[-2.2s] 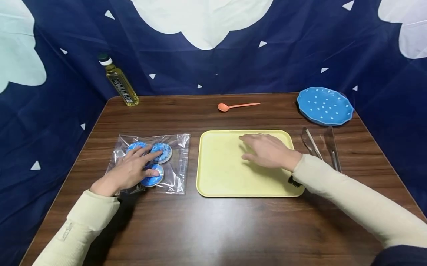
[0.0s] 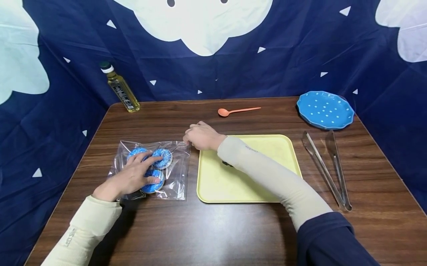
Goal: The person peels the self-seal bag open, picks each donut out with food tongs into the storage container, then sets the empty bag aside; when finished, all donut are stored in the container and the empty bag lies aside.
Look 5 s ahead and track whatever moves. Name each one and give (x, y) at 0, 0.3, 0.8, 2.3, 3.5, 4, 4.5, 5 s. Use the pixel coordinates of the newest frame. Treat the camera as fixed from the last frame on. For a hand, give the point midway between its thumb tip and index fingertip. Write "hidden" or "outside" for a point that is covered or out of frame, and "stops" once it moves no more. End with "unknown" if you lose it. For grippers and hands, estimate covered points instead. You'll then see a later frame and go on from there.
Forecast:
right hand: (185, 144) (178, 149) (179, 151) (185, 167) (181, 178) (210, 185) (266, 179) (320, 172)

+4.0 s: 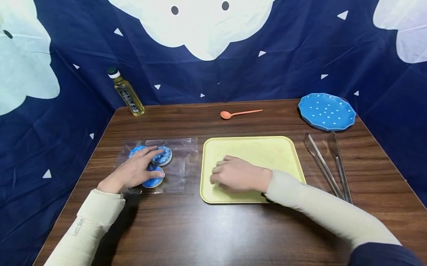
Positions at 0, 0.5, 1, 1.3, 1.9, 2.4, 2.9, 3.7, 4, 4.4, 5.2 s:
metal food tongs: (333, 169) (333, 169) (333, 169) (331, 168) (332, 168) (324, 155) (298, 150) (271, 148) (257, 150) (236, 154) (202, 155)
left hand: (157, 160) (155, 160) (152, 158) (147, 157) stops
right hand: (213, 185) (268, 179) (321, 172) (336, 186) (336, 187) (328, 170) (310, 159) (282, 154) (269, 155) (244, 156) (212, 157)

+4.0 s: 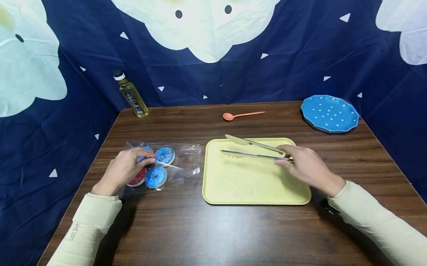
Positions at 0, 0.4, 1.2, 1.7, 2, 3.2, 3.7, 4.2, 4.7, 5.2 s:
metal food tongs: (259, 150) (237, 153) (205, 154) (192, 153) (192, 152) (207, 152) (220, 151) (241, 151) (256, 153) (261, 153)
blue sprinkled donut: (165, 156) (165, 156) (165, 156) (165, 156) (165, 156) (183, 155) (194, 153) (212, 148) (227, 147) (232, 148)
right hand: (271, 156) (246, 157) (215, 157) (204, 155) (202, 155) (216, 153) (232, 154) (257, 158) (271, 160) (274, 159)

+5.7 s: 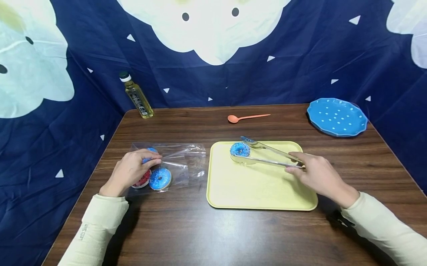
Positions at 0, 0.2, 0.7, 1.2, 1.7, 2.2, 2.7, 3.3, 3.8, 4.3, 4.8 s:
metal food tongs: (270, 156) (271, 152) (248, 152) (232, 154) (218, 157) (209, 163) (195, 166) (201, 163) (196, 164) (201, 164) (218, 160)
blue sprinkled donut: (160, 179) (160, 179) (160, 179) (160, 179) (160, 179) (160, 179) (160, 179) (171, 172) (174, 170) (179, 170) (193, 164)
right hand: (282, 161) (283, 158) (262, 155) (246, 156) (232, 158) (218, 165) (204, 164) (215, 164) (209, 164) (212, 164) (228, 160)

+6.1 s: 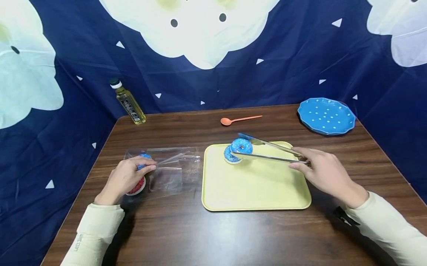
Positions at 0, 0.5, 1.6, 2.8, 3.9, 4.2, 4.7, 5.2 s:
metal food tongs: (270, 151) (287, 154) (293, 152) (233, 159) (195, 164) (185, 163) (174, 162) (172, 162)
blue sprinkled donut: (242, 148) (259, 150) (264, 152) stops
right hand: (286, 158) (301, 161) (306, 159) (245, 161) (202, 164) (191, 162) (181, 165) (180, 163)

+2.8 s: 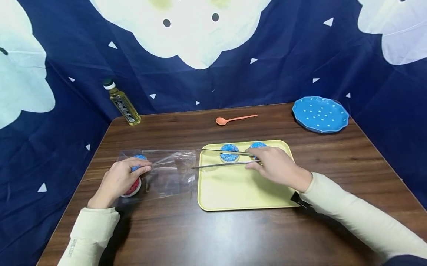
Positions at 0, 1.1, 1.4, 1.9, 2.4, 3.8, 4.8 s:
metal food tongs: (228, 158) (190, 164) (180, 163) (169, 163) (167, 163) (178, 164) (188, 163)
blue sprinkled donut: (139, 162) (139, 162) (139, 162) (139, 162) (139, 162) (155, 165) (166, 165)
right hand: (240, 160) (197, 164) (186, 162) (176, 165) (175, 164) (182, 164) (195, 166)

